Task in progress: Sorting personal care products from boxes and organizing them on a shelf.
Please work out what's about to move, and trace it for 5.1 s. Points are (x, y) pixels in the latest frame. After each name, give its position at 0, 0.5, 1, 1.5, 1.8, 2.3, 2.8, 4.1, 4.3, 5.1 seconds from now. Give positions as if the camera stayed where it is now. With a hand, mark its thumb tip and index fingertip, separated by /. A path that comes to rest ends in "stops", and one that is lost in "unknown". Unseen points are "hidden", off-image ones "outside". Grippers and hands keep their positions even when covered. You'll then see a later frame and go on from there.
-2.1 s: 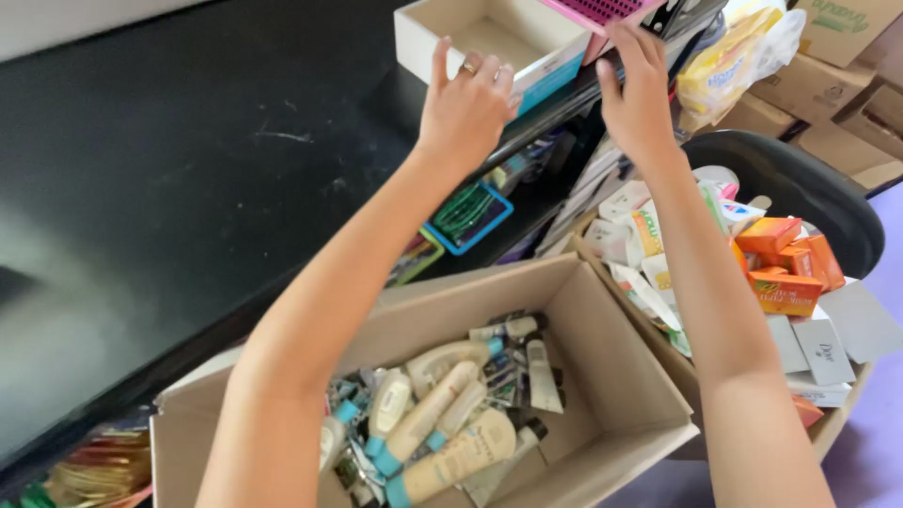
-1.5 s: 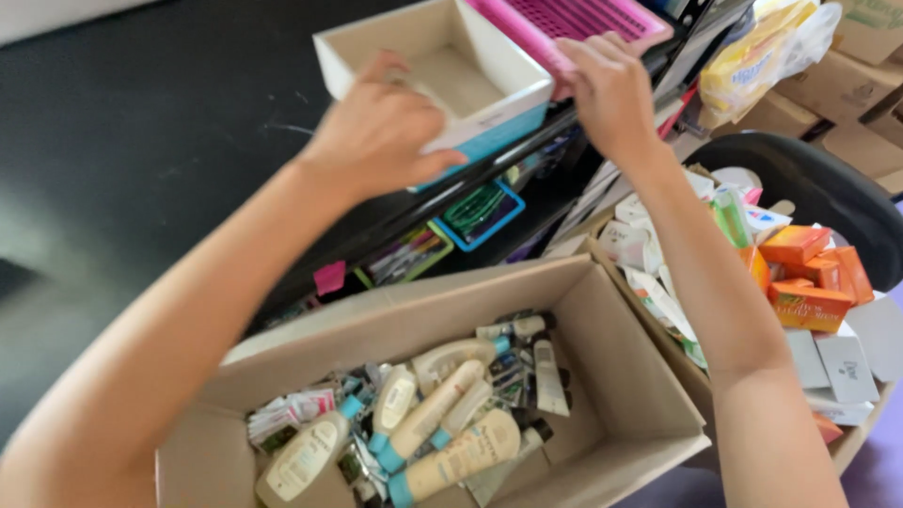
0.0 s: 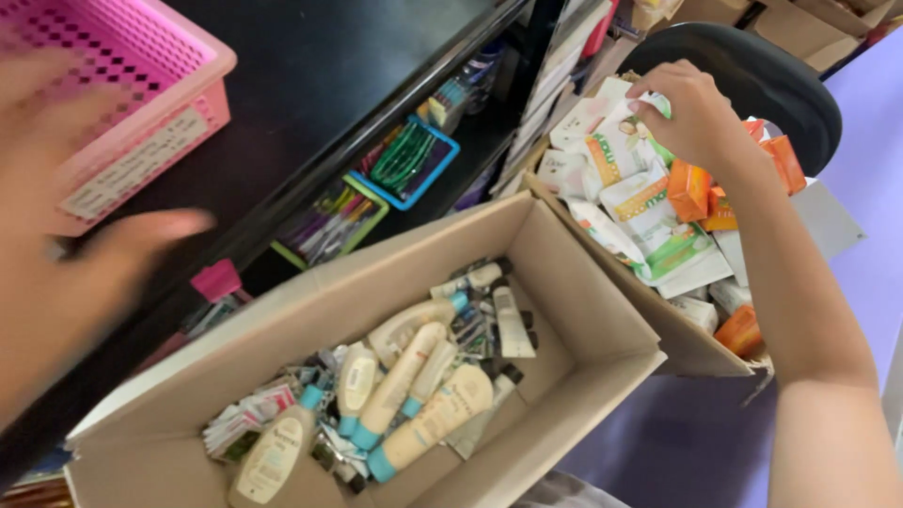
white and green soap pouch: (624, 145) (624, 125) (626, 112) (486, 309) (480, 334) (467, 344) stops
white and green soap pouches: (649, 226) (649, 226) (649, 226) (639, 216) (641, 215) (642, 225) (499, 325) (540, 315) stops
orange soap box: (722, 210) (722, 210) (722, 210) (722, 210) (722, 210) (722, 210) (722, 210) (723, 205) (725, 219) (496, 332)
bunch of orange soap boxes: (780, 162) (780, 162) (780, 162) (780, 162) (780, 162) (780, 162) (780, 162) (755, 165) (743, 169) (538, 331)
small orange soap box: (689, 190) (689, 190) (689, 190) (686, 185) (684, 182) (689, 198) (525, 310) (579, 350) stops
left hand: (190, 227)/(117, 108) (602, 147)/(593, 106) (594, 127)/(590, 110) (501, 279)/(498, 272) (512, 284)/(507, 255) (606, 243)/(632, 211) (474, 337)/(488, 313) (725, 233)/(723, 181) (728, 242)/(736, 193) (493, 347)/(496, 319)
right hand: (634, 107)/(631, 94) (614, 147)/(604, 115) (674, 125)/(676, 114) (629, 214)/(650, 146) (641, 203)/(664, 150) (645, 233)/(676, 207) (525, 323)/(515, 294) (736, 178)/(739, 149) (733, 190)/(735, 150) (550, 353)/(522, 327)

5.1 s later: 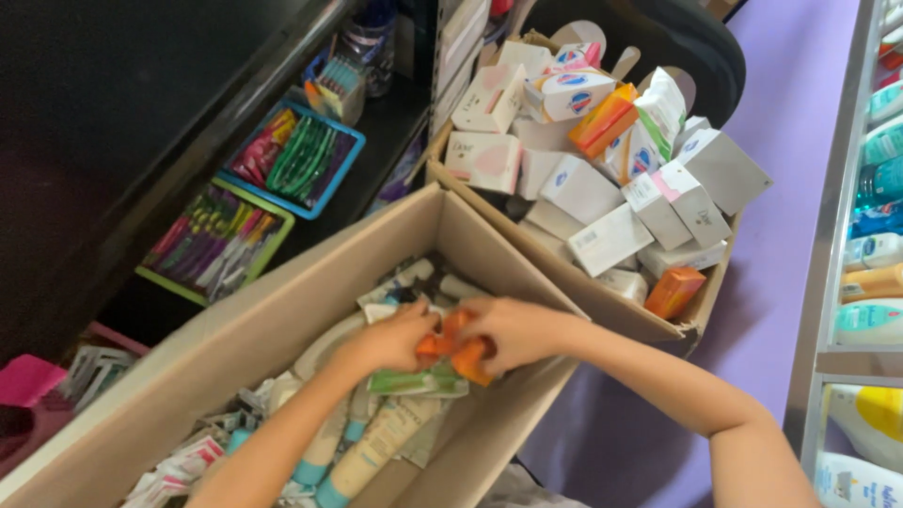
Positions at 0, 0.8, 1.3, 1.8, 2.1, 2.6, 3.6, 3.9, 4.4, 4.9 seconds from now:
bunch of orange soap boxes: (470, 349) (481, 375) (481, 375) (481, 375) (481, 375) (481, 375) hidden hidden hidden hidden
white and pink Dove box: (490, 97) (487, 88) (521, 92) (553, 106) (599, 86) outside outside outside outside outside
white and pink Dove box: (483, 159) (483, 159) (491, 160) (490, 153) (481, 135) outside (200, 14) (200, 14) (92, 1) outside
left hand: (435, 361)/(435, 329) (501, 123)/(464, 84) (504, 183)/(460, 52) (486, 195)/(488, 135) (504, 162)/(466, 104) outside outside outside outside outside
right hand: (487, 370)/(454, 345) (498, 72)/(509, 50) (533, 98)/(547, 60) (578, 119)/(580, 70) (628, 106)/(628, 44) outside outside outside outside outside

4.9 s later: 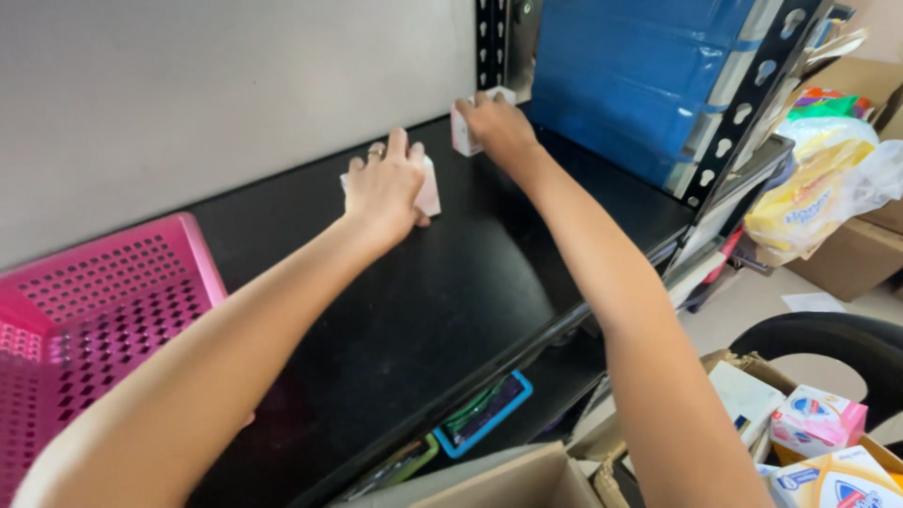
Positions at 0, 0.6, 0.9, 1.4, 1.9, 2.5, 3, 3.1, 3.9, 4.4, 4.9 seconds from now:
white and pink Dove box: (477, 121) (474, 114) (476, 115) (475, 105) (483, 107) (469, 98) stops
white and pink Dove box: (398, 189) (400, 186) (398, 186) (390, 186) (394, 184) (393, 182) (393, 183) (396, 186) (463, 164) (473, 134) (480, 111)
left hand: (419, 228)/(415, 160) (402, 196)/(410, 155) (398, 202)/(408, 153) (390, 200)/(401, 153) (391, 193)/(405, 147) (388, 194)/(404, 145) (389, 192)/(403, 145) (388, 201)/(408, 144) (457, 181)/(441, 113) (470, 181)/(477, 148) (505, 150)/(482, 124)
right hand: (478, 127)/(462, 103) (477, 151)/(453, 125) (462, 139)/(443, 129) (453, 120)/(446, 107) (462, 111)/(453, 96) (457, 142)/(448, 126) (441, 127)/(446, 107) (449, 121)/(456, 121) (479, 172)/(463, 131) (507, 142)/(513, 92) (533, 171)/(536, 148)

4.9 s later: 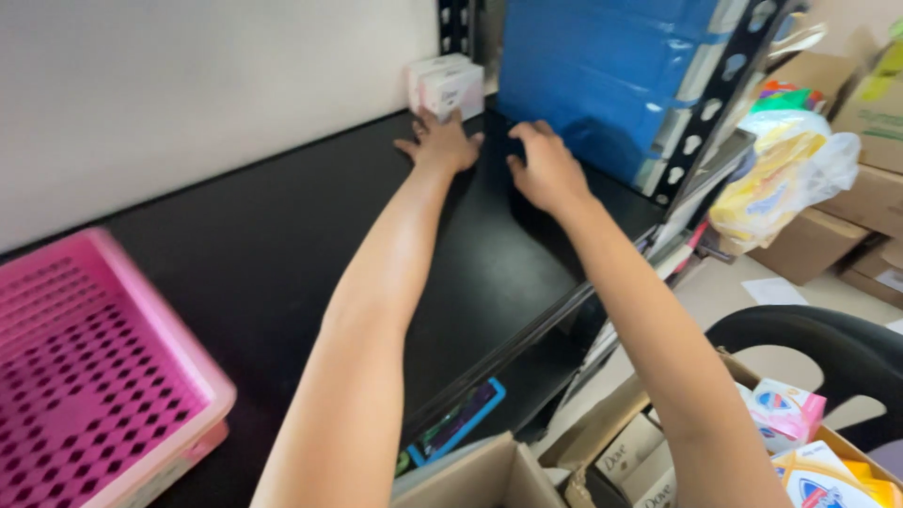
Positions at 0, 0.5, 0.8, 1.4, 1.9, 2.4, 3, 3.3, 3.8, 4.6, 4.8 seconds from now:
cream and teal Dove box: (651, 478) (651, 478) (651, 478) (651, 478) (651, 478) (647, 415) (700, 432) outside outside outside outside
cream and teal Dove box: (628, 452) (628, 452) (628, 452) (628, 452) (628, 452) (628, 452) (628, 452) (628, 452) (639, 428) (642, 448) (643, 453)
left hand: (482, 136)/(455, 108) (473, 126)/(446, 99) (473, 130)/(453, 94) (493, 114)/(490, 81) (775, 207)/(761, 192) (653, 417)/(657, 373) (677, 419)/(684, 364) outside outside outside outside
right hand: (512, 160)/(515, 134) (517, 150)/(520, 130) (518, 148)/(521, 131) (533, 142)/(532, 135) (703, 264)/(695, 245) (789, 437)/(779, 411) (738, 445)/(729, 404) (735, 408)/(736, 383) (641, 409)/(649, 392) (642, 389)/(646, 373) (643, 398)/(650, 371)

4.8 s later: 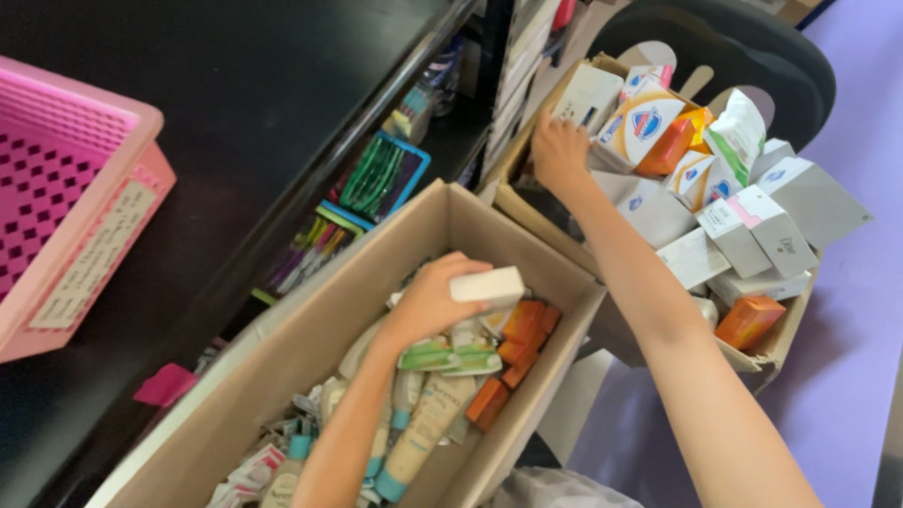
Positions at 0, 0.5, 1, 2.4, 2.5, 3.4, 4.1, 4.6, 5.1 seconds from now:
cream and teal Dove box: (487, 288) (492, 280) (511, 272) (427, 366) (426, 379) stops
cream and teal Dove box: (538, 174) (537, 178) (544, 169) (393, 300) stops
white and pink Dove box: (776, 233) (776, 233) (776, 233) (611, 304) (557, 311) (509, 304) (481, 311) (389, 331) (401, 333)
pair of white Safeguard boxes: (814, 202) (814, 202) (814, 202) (814, 202) (814, 202) (832, 221) (829, 206) (467, 337) (481, 361)
pair of white Safeguard boxes: (609, 178) (609, 178) (609, 178) (609, 178) (609, 178) (609, 178) (609, 178) (609, 178) (566, 201)
left hand: (484, 309)/(488, 274) (488, 300)/(491, 263) (503, 297)/(514, 266) (424, 386)/(428, 330) (471, 395)/(461, 312) (499, 340)/(470, 287) (477, 344)/(446, 294) (382, 354)/(347, 319) (399, 354)/(365, 318)
right hand: (546, 153)/(547, 127) (559, 180)/(541, 156) (581, 207)/(565, 169) (591, 318)/(590, 319) (541, 335)/(527, 330) (792, 267)/(843, 240) (818, 254)/(837, 205) (513, 376)/(480, 338) (580, 231)/(547, 175)

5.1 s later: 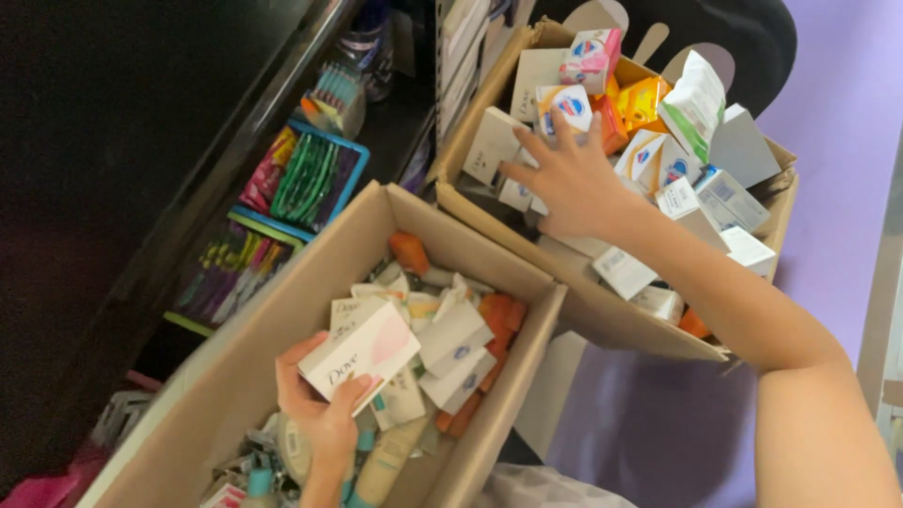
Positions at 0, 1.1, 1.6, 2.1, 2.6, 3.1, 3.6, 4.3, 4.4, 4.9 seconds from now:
white and pink Dove box: (358, 356) (361, 342) (347, 346) (283, 368) (324, 371) (325, 373) (358, 376) (380, 444) stops
pair of white Safeguard boxes: (525, 190) (519, 147) (498, 150) (442, 325) (424, 297) stops
cream and teal Dove box: (588, 232) (588, 232) (588, 232) (588, 232) (566, 232) (594, 223) (490, 309) (384, 371) stops
left hand: (362, 373)/(319, 339) (365, 361)/(323, 327) (347, 366)/(305, 333) (283, 389)/(234, 369) (327, 392)/(277, 360) (327, 394)/(281, 358) (339, 399)/(334, 360) (378, 396)/(363, 375) stops
right hand: (544, 217)/(503, 160) (557, 165)/(540, 126) (536, 187)/(514, 141) (452, 359)/(411, 330) (560, 245)/(557, 204) (594, 241)/(559, 194) (492, 298)/(475, 257) (570, 184)/(560, 175) (604, 179)/(599, 167) (606, 195)/(590, 166)

